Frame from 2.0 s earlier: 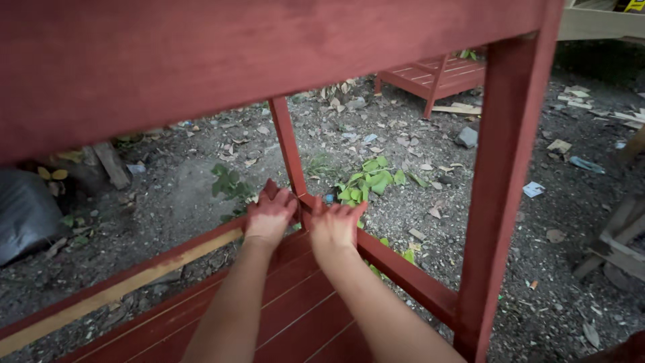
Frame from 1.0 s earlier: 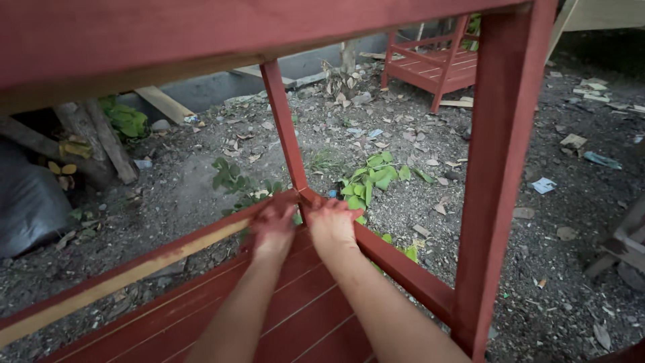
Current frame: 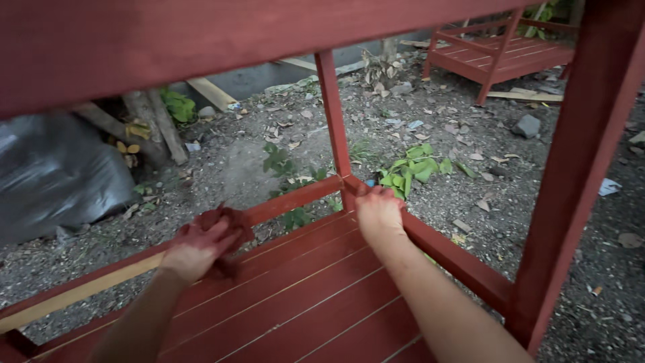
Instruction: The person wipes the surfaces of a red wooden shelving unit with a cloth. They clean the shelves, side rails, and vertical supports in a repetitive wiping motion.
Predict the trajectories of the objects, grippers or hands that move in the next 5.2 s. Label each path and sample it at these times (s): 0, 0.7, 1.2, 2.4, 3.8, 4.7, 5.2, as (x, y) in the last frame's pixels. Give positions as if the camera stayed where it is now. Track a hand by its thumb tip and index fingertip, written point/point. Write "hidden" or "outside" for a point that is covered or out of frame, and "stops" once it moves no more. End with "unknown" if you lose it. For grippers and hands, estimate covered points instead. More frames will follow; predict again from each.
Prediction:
red-stained cloth rag: (224, 230) (245, 219) (322, 185) (308, 190) (289, 205) (123, 270) (120, 265)
left hand: (222, 249)/(244, 228) (255, 243)/(268, 221) (335, 191)/(335, 177) (317, 203)/(322, 196) (293, 222)/(304, 210) (123, 281)/(146, 264) (126, 247)/(118, 242)
right hand: (369, 205)/(369, 188) (372, 206)/(369, 187) (369, 209)/(369, 191) (368, 207)/(369, 192) (364, 207)/(366, 190) (214, 259)/(211, 242) (176, 245)/(181, 239)

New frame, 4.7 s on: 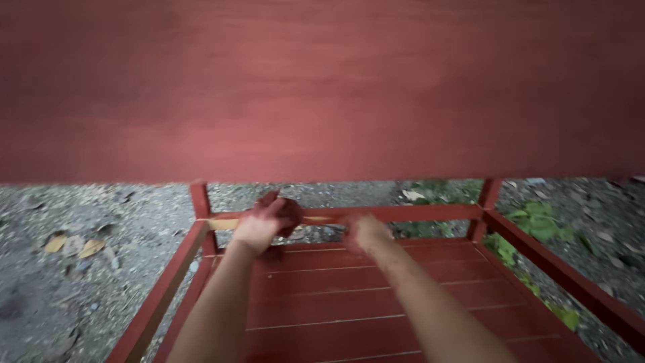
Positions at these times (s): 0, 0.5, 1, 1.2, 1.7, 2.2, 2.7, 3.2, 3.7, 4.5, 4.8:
red-stained cloth rag: (282, 217) (288, 213) (328, 209) (324, 214) (389, 208) (322, 208) (293, 204) (309, 213) (335, 213) (269, 211) (292, 219)
left hand: (281, 225)/(297, 219) (296, 201)/(293, 195) (257, 209)/(250, 213) (247, 201)/(252, 215) (245, 208)/(242, 217) (246, 206)/(241, 213) (251, 203)/(240, 214) (238, 224)/(234, 210) (215, 222)/(208, 217) (216, 222)/(209, 218) (218, 228)/(207, 221)
right hand: (344, 235)/(340, 220) (320, 212)/(320, 209) (347, 226)/(333, 195) (308, 236)/(301, 200) (382, 225)/(366, 210) (312, 225)/(304, 215) (295, 231)/(285, 227) (304, 240)/(286, 236) (333, 229)/(309, 223) (256, 240)/(248, 234) (290, 237)/(268, 228)

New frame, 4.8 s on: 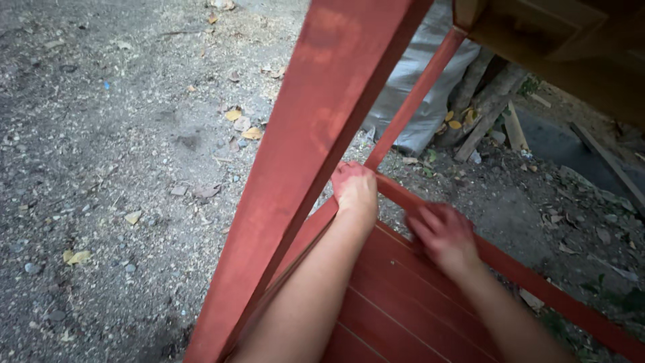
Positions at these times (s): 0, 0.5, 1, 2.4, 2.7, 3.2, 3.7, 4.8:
red-stained cloth rag: (435, 224) (404, 196) (408, 198) (406, 206) (406, 203) (404, 203) (404, 207) (417, 219)
right hand: (419, 238)/(407, 215) (373, 194)/(371, 180) (372, 199)/(369, 181) (370, 188)/(370, 177) (370, 210)/(366, 192) (370, 197)/(371, 176) (368, 198)/(368, 177) (383, 210)/(372, 192)

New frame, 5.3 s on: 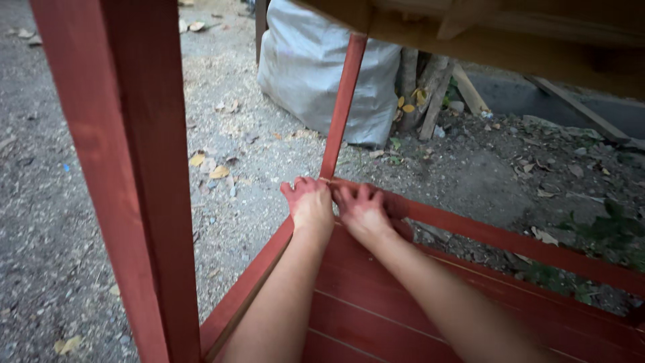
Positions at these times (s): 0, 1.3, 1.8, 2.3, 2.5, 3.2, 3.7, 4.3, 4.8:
red-stained cloth rag: (381, 210) (386, 208) (379, 201) (517, 253) (621, 285) (529, 265) (577, 326) outside outside
left hand: (319, 195)/(317, 186) (322, 191)/(317, 183) (321, 197)/(317, 187) (312, 202)/(312, 193) (311, 194)/(310, 188) (407, 237)/(386, 209) (502, 294)/(440, 215) outside outside
right hand: (348, 207)/(343, 190) (354, 225)/(353, 215) (356, 215)/(339, 190) (510, 269)/(481, 237) (607, 297)/(571, 263) (531, 241)/(511, 226) (559, 294)/(543, 265) outside outside

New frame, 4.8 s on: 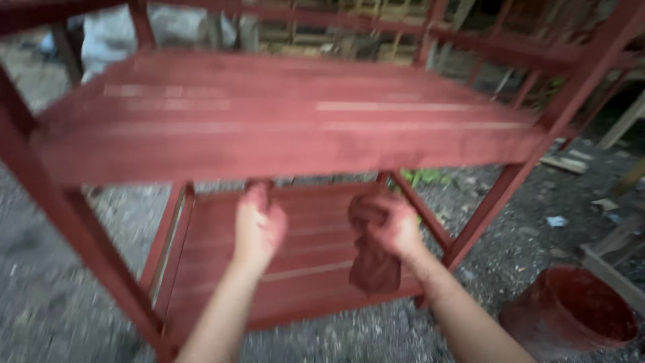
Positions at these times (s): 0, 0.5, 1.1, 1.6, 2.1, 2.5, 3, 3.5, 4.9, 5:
red-stained cloth rag: (373, 252) (352, 281) (301, 280) (286, 288) (262, 264) (257, 237) (186, 223) (186, 236) (183, 309) (179, 313)
left hand: (266, 187)/(264, 194) (320, 261)/(359, 272) (267, 253)/(266, 254) (269, 258)/(282, 277) (226, 252)/(249, 253) (242, 239)/(240, 246) (162, 306)/(144, 307) (91, 290)/(116, 277) (105, 275)/(120, 270) (103, 274)/(116, 271)
right hand: (374, 223)/(366, 201) (371, 259)/(376, 245) (338, 272)/(332, 267) (303, 259)/(288, 262) (281, 236)/(281, 233) (255, 230)/(257, 218) (189, 205)/(190, 197) (182, 229)/(187, 219) (189, 315)/(170, 306) (189, 318)/(172, 309)

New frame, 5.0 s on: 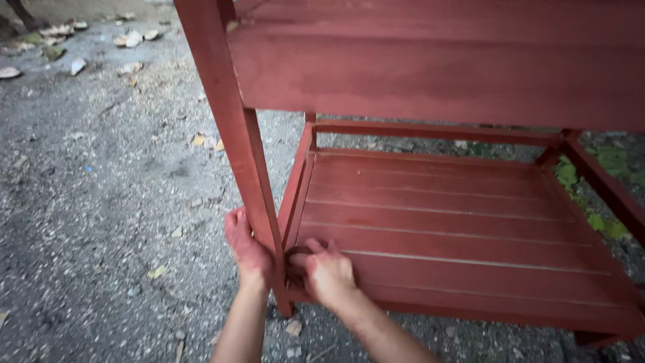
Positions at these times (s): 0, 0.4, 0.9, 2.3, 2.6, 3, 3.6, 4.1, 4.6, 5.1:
red-stained cloth rag: (297, 265) (304, 292) (315, 276) (321, 196) (324, 200) (319, 218) (310, 257) (313, 290) (410, 291) (310, 222)
left hand: (239, 212)/(249, 211) (237, 226)/(250, 224) (240, 217)/(258, 218) (288, 171)/(297, 168) (291, 168)/(297, 165) (292, 179)/(296, 175) (278, 181)/(277, 178) (260, 268)/(264, 264) (315, 262)/(323, 250) (307, 264)/(295, 240)
right hand: (306, 272)/(292, 260) (292, 260)/(297, 251) (311, 247)/(315, 229) (322, 167)/(323, 166) (335, 151)/(337, 147) (325, 115)/(326, 111) (302, 224)/(301, 216) (292, 263)/(287, 250) (401, 253)/(393, 238) (305, 205)/(312, 191)

